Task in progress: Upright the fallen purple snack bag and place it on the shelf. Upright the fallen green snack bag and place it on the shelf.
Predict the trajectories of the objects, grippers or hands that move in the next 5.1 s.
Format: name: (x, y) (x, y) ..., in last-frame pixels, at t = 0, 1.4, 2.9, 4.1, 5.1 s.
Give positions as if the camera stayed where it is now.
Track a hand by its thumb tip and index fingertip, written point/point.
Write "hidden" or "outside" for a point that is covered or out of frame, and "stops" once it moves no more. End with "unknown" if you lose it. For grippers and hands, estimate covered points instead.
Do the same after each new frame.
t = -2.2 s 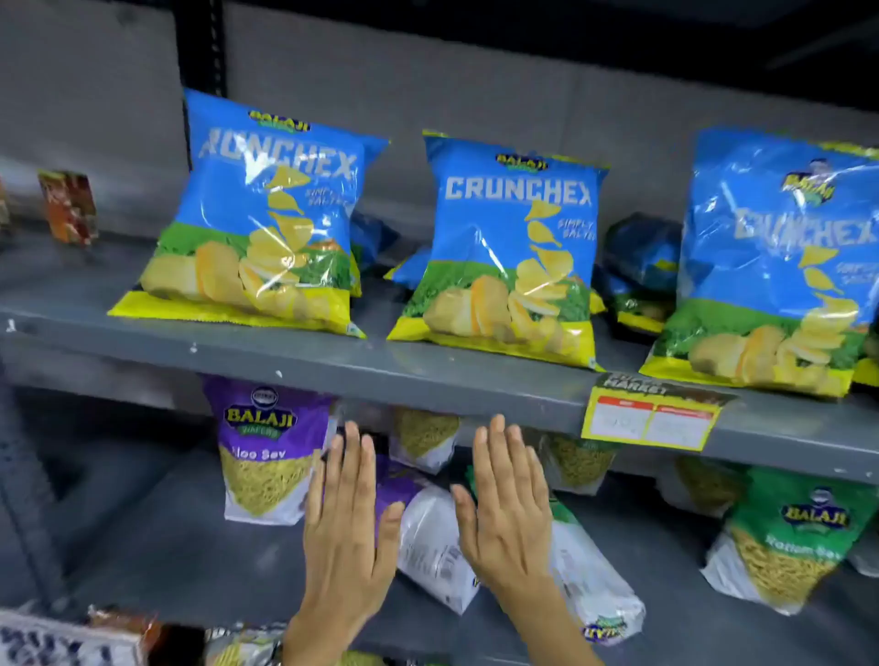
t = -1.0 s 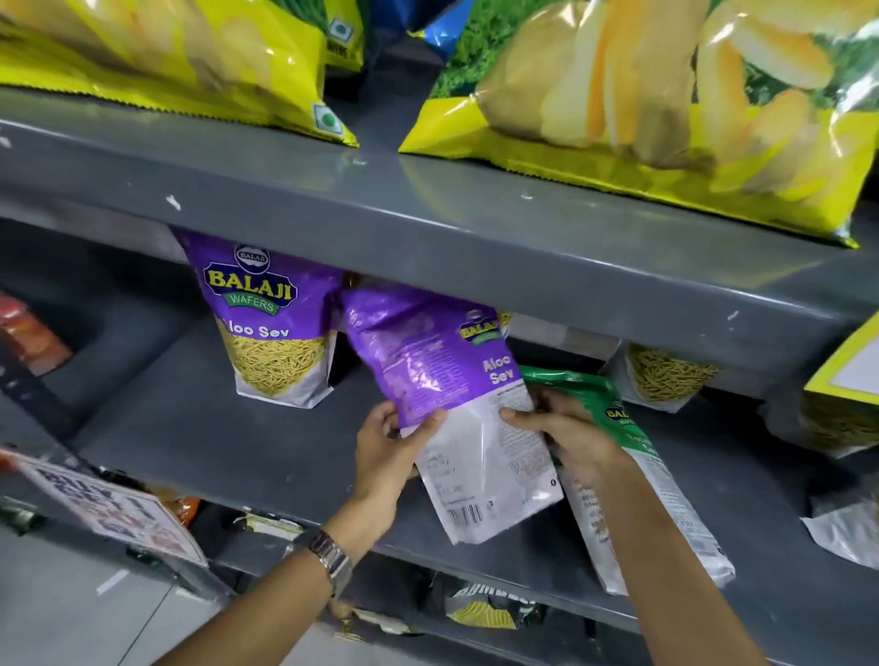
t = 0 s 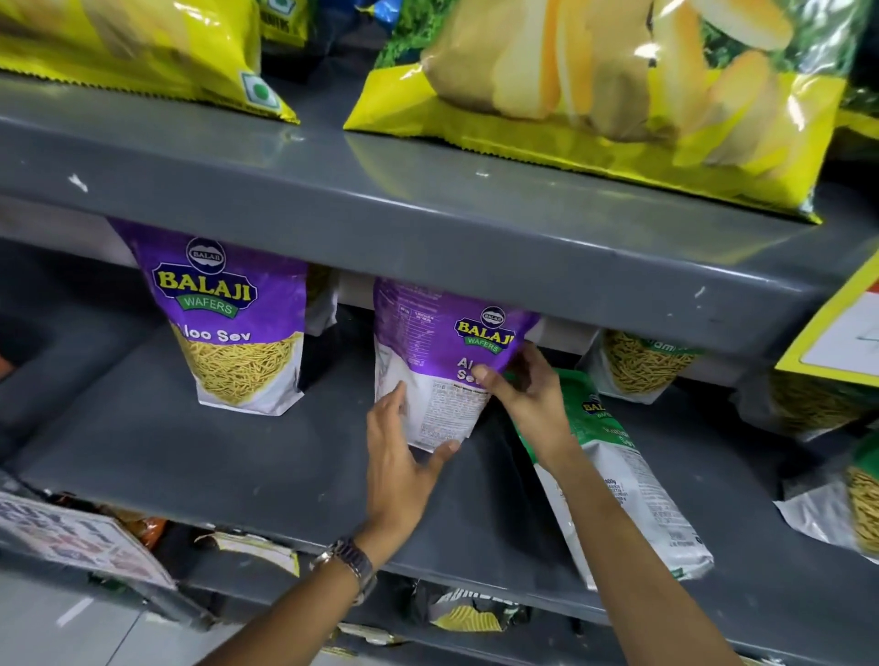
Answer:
purple Aloo Sev snack bag: (442, 360) (418, 350) (431, 360) (436, 368) (436, 368)
green Ratlami Sev snack bag: (618, 474) (618, 474) (618, 474) (638, 438) (716, 427)
left hand: (459, 440)/(405, 385) (379, 410)/(364, 356) (408, 420)/(373, 351) (655, 487)/(626, 428) (785, 529)/(674, 430)
right hand: (474, 371)/(488, 346) (451, 374)/(474, 335) (452, 407)/(478, 372) (702, 471)/(716, 428) (795, 431)/(841, 421)

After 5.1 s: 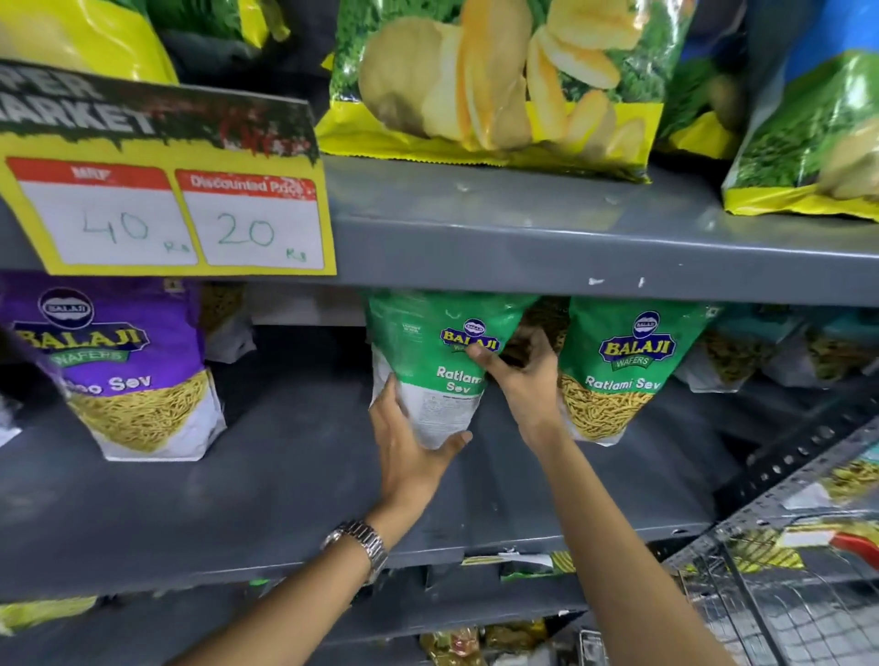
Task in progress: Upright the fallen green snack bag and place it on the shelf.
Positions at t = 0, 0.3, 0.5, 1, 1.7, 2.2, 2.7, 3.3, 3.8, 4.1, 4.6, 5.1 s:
green Ratlami Sev snack bag: (625, 364) (625, 364) (625, 364) (625, 364) (625, 364) (625, 364) (625, 364) (610, 367) (640, 388) (659, 403) (671, 409) (679, 414)
left hand: (477, 436)/(398, 373) (491, 429)/(389, 366) (474, 412)/(396, 364) (434, 421)/(396, 364) (423, 403)/(398, 361) (416, 392)/(401, 359) (410, 419)/(369, 382) (589, 362)/(581, 366) (624, 395)/(599, 397) (643, 421)/(606, 414) (643, 428)/(594, 421) (502, 448)/(487, 424)
right hand: (470, 350)/(499, 332) (467, 373)/(479, 358) (471, 375)/(468, 374) (447, 361)/(491, 308) (454, 379)/(482, 346) (456, 382)/(482, 350) (502, 386)/(527, 361) (656, 388)/(649, 373) (680, 416)/(669, 400) (700, 439)/(685, 421) (708, 447)/(688, 431) (641, 456)/(628, 428)

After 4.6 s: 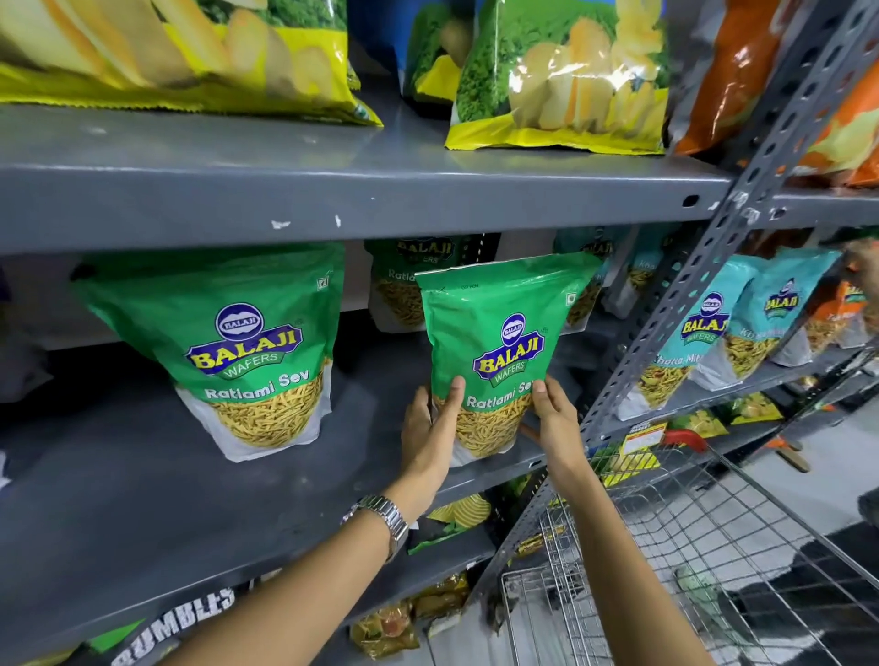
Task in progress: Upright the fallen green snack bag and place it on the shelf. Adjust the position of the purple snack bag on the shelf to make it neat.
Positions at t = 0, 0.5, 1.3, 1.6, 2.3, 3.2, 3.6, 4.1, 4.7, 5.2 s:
green Ratlami Sev snack bag: (239, 352) (239, 352) (259, 369) (266, 392) (269, 415) (275, 425) (282, 422) stops
left hand: (464, 376)/(440, 380) (333, 426)/(310, 405) (192, 398)/(208, 381) (188, 434)/(212, 410) (186, 465)/(211, 431) (173, 494)/(172, 437) outside outside outside outside
right hand: (536, 382)/(522, 371) (446, 402)/(443, 378) (310, 363)/(306, 358) (315, 395)/(343, 383) (321, 416)/(348, 401) (345, 433)/(353, 414) outside/(19, 562) outside outside outside

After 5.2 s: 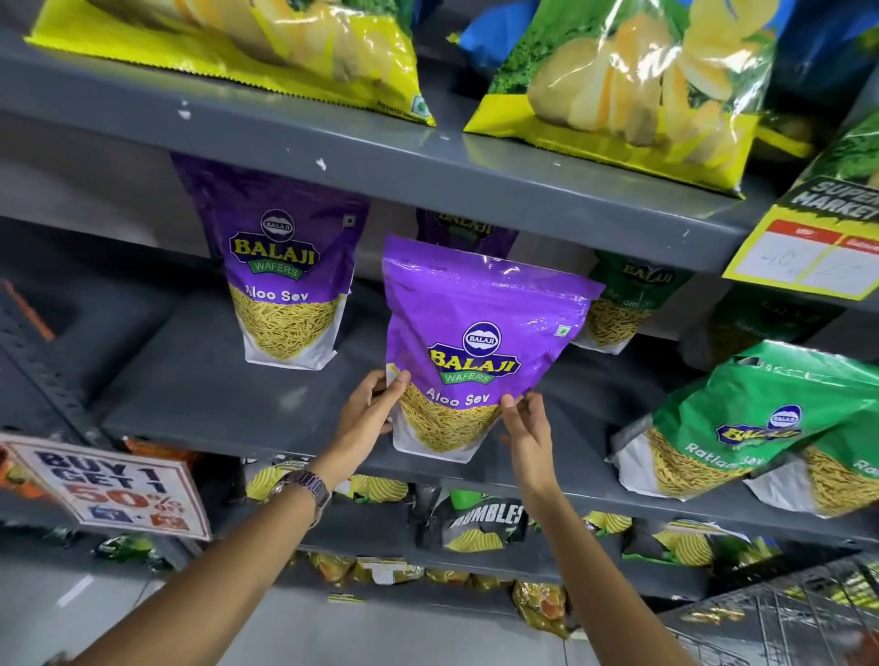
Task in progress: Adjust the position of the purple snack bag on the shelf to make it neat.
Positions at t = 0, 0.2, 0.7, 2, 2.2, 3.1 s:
purple Aloo Sev snack bag: (279, 266) (279, 266) (279, 266) (278, 275) (269, 289) (262, 311)
left hand: (406, 375)/(408, 375) (406, 379)/(407, 380) (404, 378)/(409, 378) (219, 295)/(236, 302) (208, 310)/(229, 315) (201, 335)/(214, 343)
right hand: (505, 396)/(502, 394) (504, 398)/(501, 394) (505, 401)/(501, 392) (321, 296)/(322, 295) (317, 312)/(310, 316) (313, 345)/(312, 354)

